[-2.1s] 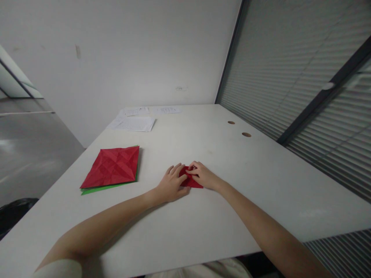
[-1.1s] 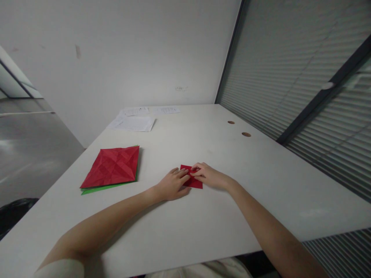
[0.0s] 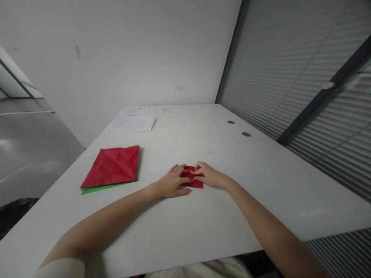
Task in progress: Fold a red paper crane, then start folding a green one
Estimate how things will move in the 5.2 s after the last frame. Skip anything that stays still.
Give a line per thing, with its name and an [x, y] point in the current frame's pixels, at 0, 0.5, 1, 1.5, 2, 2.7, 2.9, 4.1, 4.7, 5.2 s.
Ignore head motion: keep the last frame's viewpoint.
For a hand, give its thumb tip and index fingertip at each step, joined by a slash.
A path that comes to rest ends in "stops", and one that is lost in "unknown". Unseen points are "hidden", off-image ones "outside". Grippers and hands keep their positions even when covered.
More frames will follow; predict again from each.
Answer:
left hand: [189, 192]/[193, 182] [190, 189]/[193, 181] [184, 193]/[193, 192] [184, 195]/[194, 192] [185, 196]/[196, 191] [186, 197]/[196, 192] stops
right hand: [194, 178]/[190, 178] [193, 177]/[188, 173] [195, 176]/[194, 171] stops

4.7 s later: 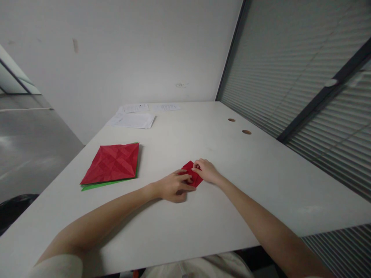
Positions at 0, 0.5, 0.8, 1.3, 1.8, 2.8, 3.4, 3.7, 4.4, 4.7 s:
left hand: [185, 195]/[197, 191] [186, 196]/[197, 188] [186, 195]/[196, 189] [187, 195]/[196, 190] [187, 195]/[196, 191] [188, 197]/[197, 188] [188, 196]/[195, 190] [188, 196]/[195, 188] [191, 197]/[190, 191] [189, 182]/[187, 177]
right hand: [193, 169]/[194, 169] [193, 169]/[193, 170] [193, 168]/[193, 170] [193, 169]/[193, 169] [193, 169]/[194, 169] [193, 169]/[194, 170] [193, 169]/[193, 165] [195, 170]/[196, 165] [199, 163]/[193, 164] [193, 172]/[193, 174]

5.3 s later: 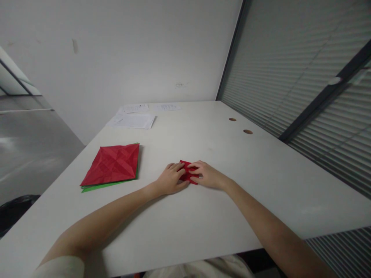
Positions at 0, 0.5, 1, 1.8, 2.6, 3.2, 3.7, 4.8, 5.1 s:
left hand: [189, 182]/[189, 174] [183, 175]/[186, 174] [187, 179]/[187, 166] [183, 176]/[189, 170] [188, 186]/[189, 180] [185, 182]/[186, 181] [186, 179]/[192, 171] [188, 178]/[191, 172] [188, 178]/[193, 177]
right hand: [191, 178]/[186, 177] [192, 178]/[186, 180] [191, 178]/[188, 178] [192, 177]/[183, 173] [192, 172]/[191, 175] [190, 168]/[195, 171] [192, 171]/[195, 171] [192, 169]/[195, 170] [192, 168]/[195, 170]

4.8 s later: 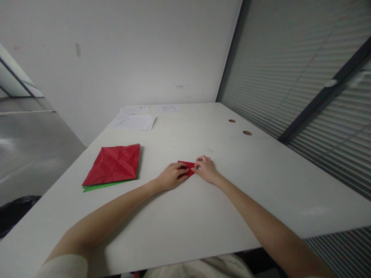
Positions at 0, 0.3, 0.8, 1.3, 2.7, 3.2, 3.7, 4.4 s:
folded red origami paper: [187, 168] [187, 167] [187, 168] [188, 168] [189, 180] [182, 184] [186, 180] [187, 172]
left hand: [188, 177]/[191, 172] [189, 178]/[193, 177] [184, 184]/[189, 182] [182, 186]/[189, 183] [183, 181]/[193, 174] [184, 175]/[186, 175] [184, 169]/[186, 167] [183, 171]/[184, 160]
right hand: [192, 169]/[195, 170] [192, 168]/[195, 170] [195, 159]/[197, 166] [194, 160]/[196, 168] [190, 174]/[189, 174] [188, 174]/[189, 174] [191, 168]/[189, 168] [194, 166]/[187, 158]

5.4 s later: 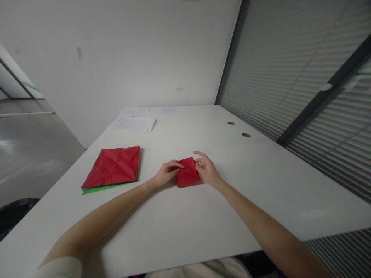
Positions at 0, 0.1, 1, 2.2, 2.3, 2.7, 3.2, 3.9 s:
folded red origami paper: [187, 172] [187, 174] [184, 173] [190, 176] [190, 174] [186, 179] [178, 168] [183, 171]
left hand: [182, 170]/[184, 166] [182, 172]/[185, 164] [184, 176]/[182, 155] [188, 180]/[191, 161] [180, 164]/[185, 156] [180, 161]/[187, 160] [170, 158]/[173, 156] [176, 158]/[181, 160]
right hand: [195, 165]/[192, 153] [195, 166]/[190, 154] [191, 171]/[184, 172] [192, 170]/[187, 171] [193, 170]/[188, 170] [192, 174]/[190, 172] [188, 167]/[190, 160] [187, 168]/[186, 167]

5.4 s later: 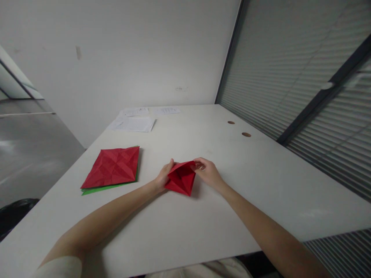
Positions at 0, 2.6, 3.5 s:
folded red origami paper: [181, 178] [182, 183] [188, 185]
left hand: [174, 159]/[184, 166] [177, 174]/[182, 172] [181, 179]/[189, 168]
right hand: [191, 166]/[191, 165] [188, 173]/[183, 171] [191, 175]/[186, 173]

